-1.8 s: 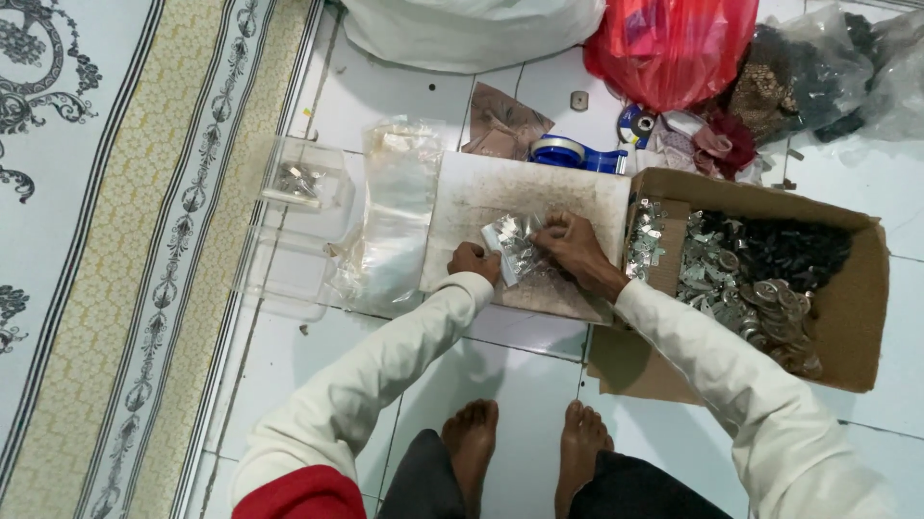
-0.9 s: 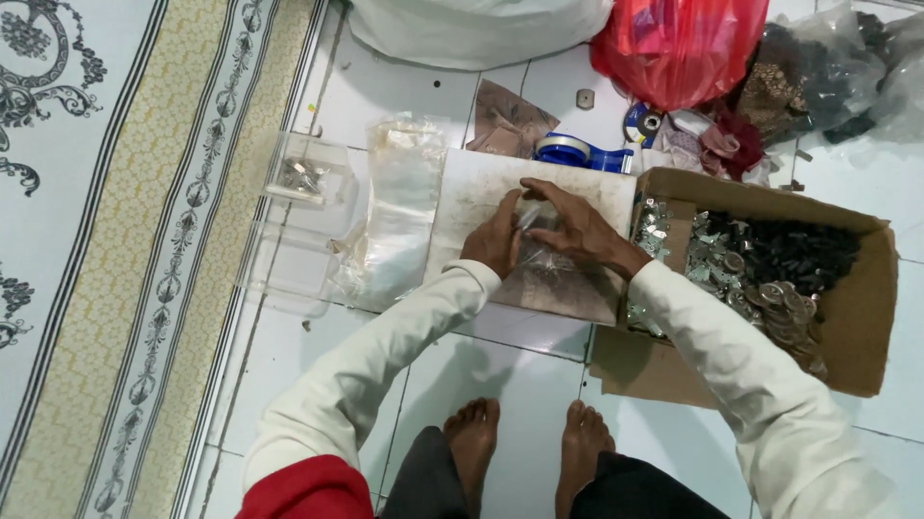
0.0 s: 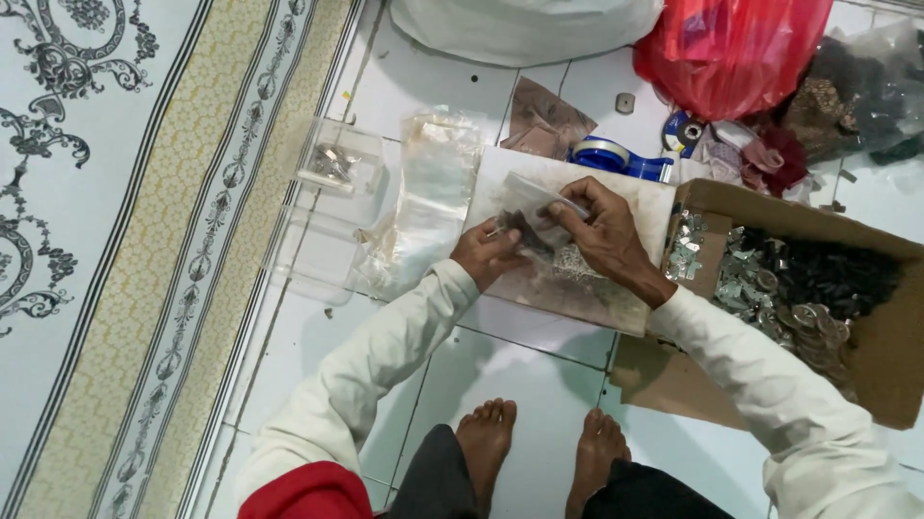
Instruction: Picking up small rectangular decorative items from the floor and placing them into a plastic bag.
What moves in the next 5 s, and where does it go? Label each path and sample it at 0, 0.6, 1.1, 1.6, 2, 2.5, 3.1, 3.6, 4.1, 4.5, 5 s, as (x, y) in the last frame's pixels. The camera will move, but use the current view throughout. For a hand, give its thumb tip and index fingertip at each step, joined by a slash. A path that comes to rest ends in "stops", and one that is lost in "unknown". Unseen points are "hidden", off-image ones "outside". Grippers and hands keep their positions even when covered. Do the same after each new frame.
small clear bag of metal pieces: (534, 211) (530, 217) (464, 203) (414, 215) (361, 169) (343, 161) stops
left hand: (519, 234)/(519, 221) (515, 227)/(514, 218) (451, 189)/(447, 196) (391, 230)/(383, 233) (344, 188)/(344, 190) (362, 180)/(360, 184) (600, 236)/(596, 233) (668, 264)/(672, 263) (685, 247)/(671, 252) (690, 241)/(683, 241) (712, 230)/(695, 232)
right hand: (551, 204)/(554, 202) (528, 220)/(525, 209) (484, 196)/(480, 200) (420, 197)/(420, 192) (367, 148)/(360, 141) (419, 147)/(417, 140) (674, 198)/(673, 193) (712, 266)/(713, 250) (699, 255)/(697, 244) (706, 255)/(698, 244) (716, 244)/(714, 244)

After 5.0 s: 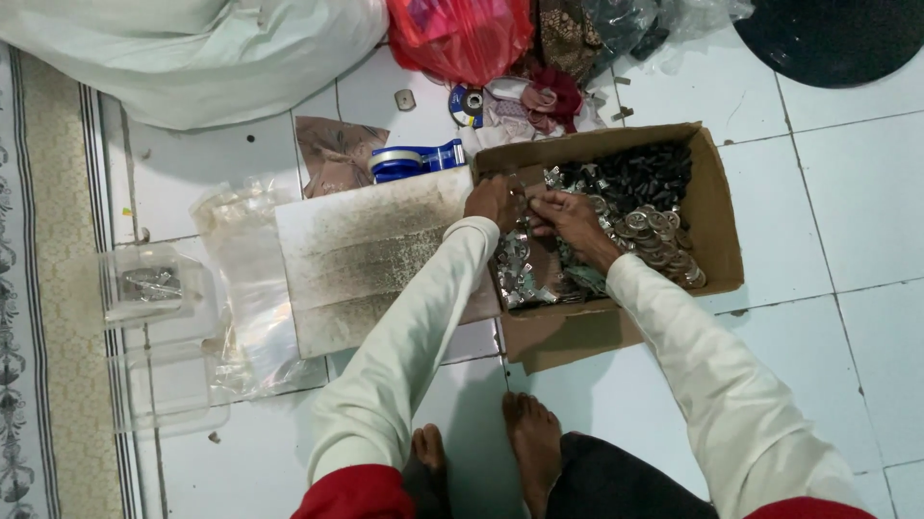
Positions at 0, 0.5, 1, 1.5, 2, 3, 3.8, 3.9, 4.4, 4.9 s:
small rectangular silver piece: hidden hidden hidden (312, 198) (288, 208) hidden (298, 218) stops
small rectangular silver piece: hidden (540, 206) (540, 182) (362, 186) (314, 194) (304, 209) (308, 214) stops
left hand: (517, 197)/(508, 202) (519, 192)/(517, 189) (500, 196)/(503, 186) (316, 206)/(321, 204) (284, 215)/(286, 211) (286, 219)/(290, 214) (376, 187)/(377, 178) (438, 185)/(438, 177) (528, 209)/(515, 213) (515, 203)/(513, 215)
right hand: (533, 203)/(534, 201) (535, 208)/(541, 207) (544, 182)/(544, 177) (354, 205)/(338, 191) (304, 212)/(291, 202) (292, 216)/(288, 207) (420, 141)/(418, 134) (474, 156)/(470, 150) (531, 205)/(526, 202) (536, 212)/(526, 200)

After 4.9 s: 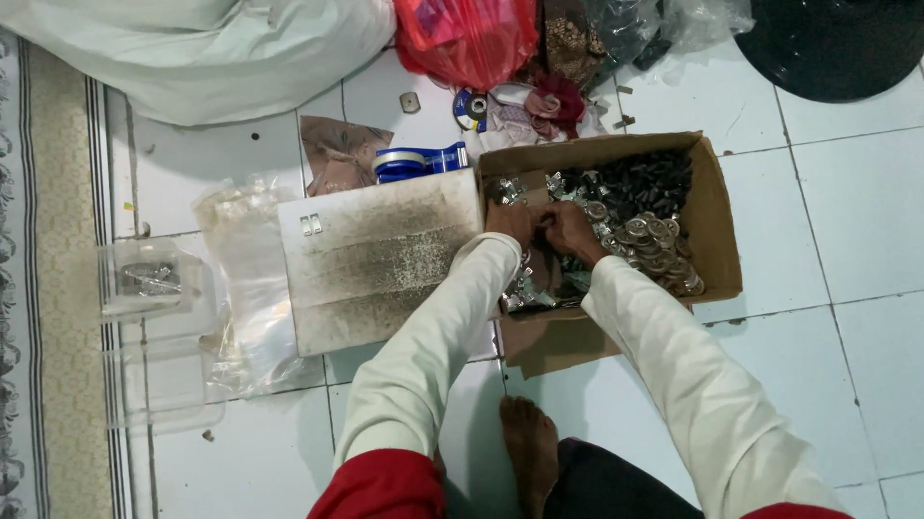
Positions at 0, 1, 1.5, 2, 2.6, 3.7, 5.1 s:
small rectangular silver piece: hidden hidden hidden (510, 188) (334, 221) (324, 225) (324, 225)
small rectangular silver piece: hidden hidden hidden (536, 195) (353, 214) (333, 223) (333, 223)
left hand: (525, 216)/(522, 228) (528, 208)/(522, 201) (527, 205)/(522, 196) (501, 193)/(505, 185) (335, 231)/(330, 226) (412, 212)/(408, 207) (521, 245)/(522, 234)
right hand: (546, 227)/(536, 214) (550, 218)/(539, 209) (545, 231)/(544, 218) (538, 205)/(538, 189) (359, 228)/(356, 218) (463, 177)/(461, 169) (528, 269)/(532, 255)

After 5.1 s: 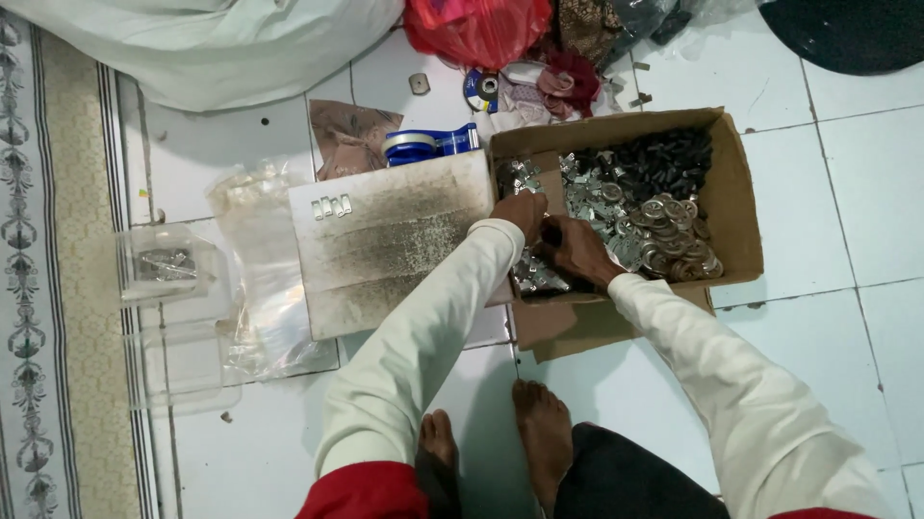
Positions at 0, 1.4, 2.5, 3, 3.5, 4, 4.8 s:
small rectangular silver piece: hidden (404, 199) hidden (349, 198) stops
small rectangular silver piece: hidden (419, 194) hidden (359, 196) stops
left hand: (530, 223)/(531, 212) (400, 209)/(399, 204) (364, 197)/(360, 194) (541, 221)/(541, 232) (527, 227)/(524, 236) (530, 220)/(529, 217) (377, 202)/(373, 194)
right hand: (538, 246)/(541, 233) (423, 202)/(424, 193) (398, 170)/(396, 163) (549, 239)/(547, 225) (535, 237)/(545, 246) (552, 250)/(552, 248) (413, 197)/(398, 182)

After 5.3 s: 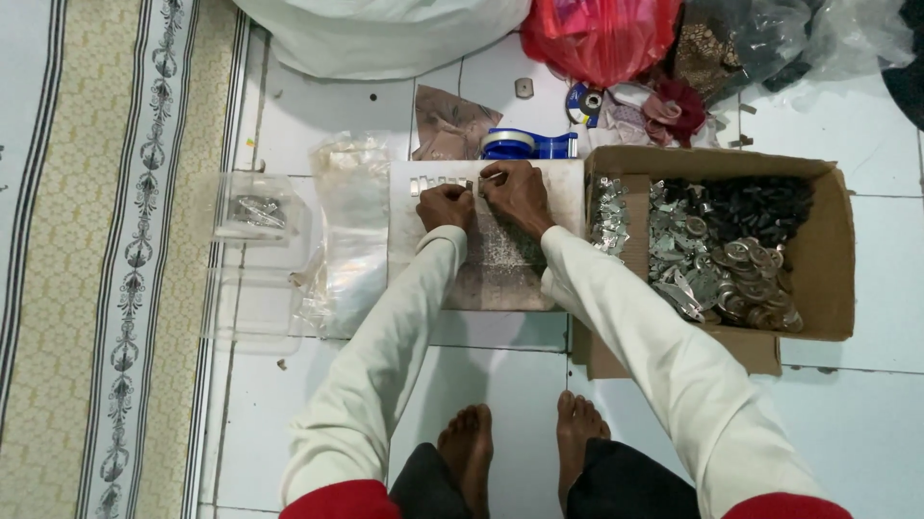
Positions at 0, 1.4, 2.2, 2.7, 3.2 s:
small rectangular silver piece: hidden hidden (630, 240) (649, 225) (603, 190)
left hand: (467, 197)/(465, 191) (603, 242)/(602, 255) (618, 234)/(617, 231) (629, 232)/(632, 227) (554, 198)/(552, 197)
right hand: (491, 186)/(480, 176) (628, 259)/(625, 254) (664, 229)/(642, 232) (650, 228)/(653, 212) (603, 195)/(606, 180)

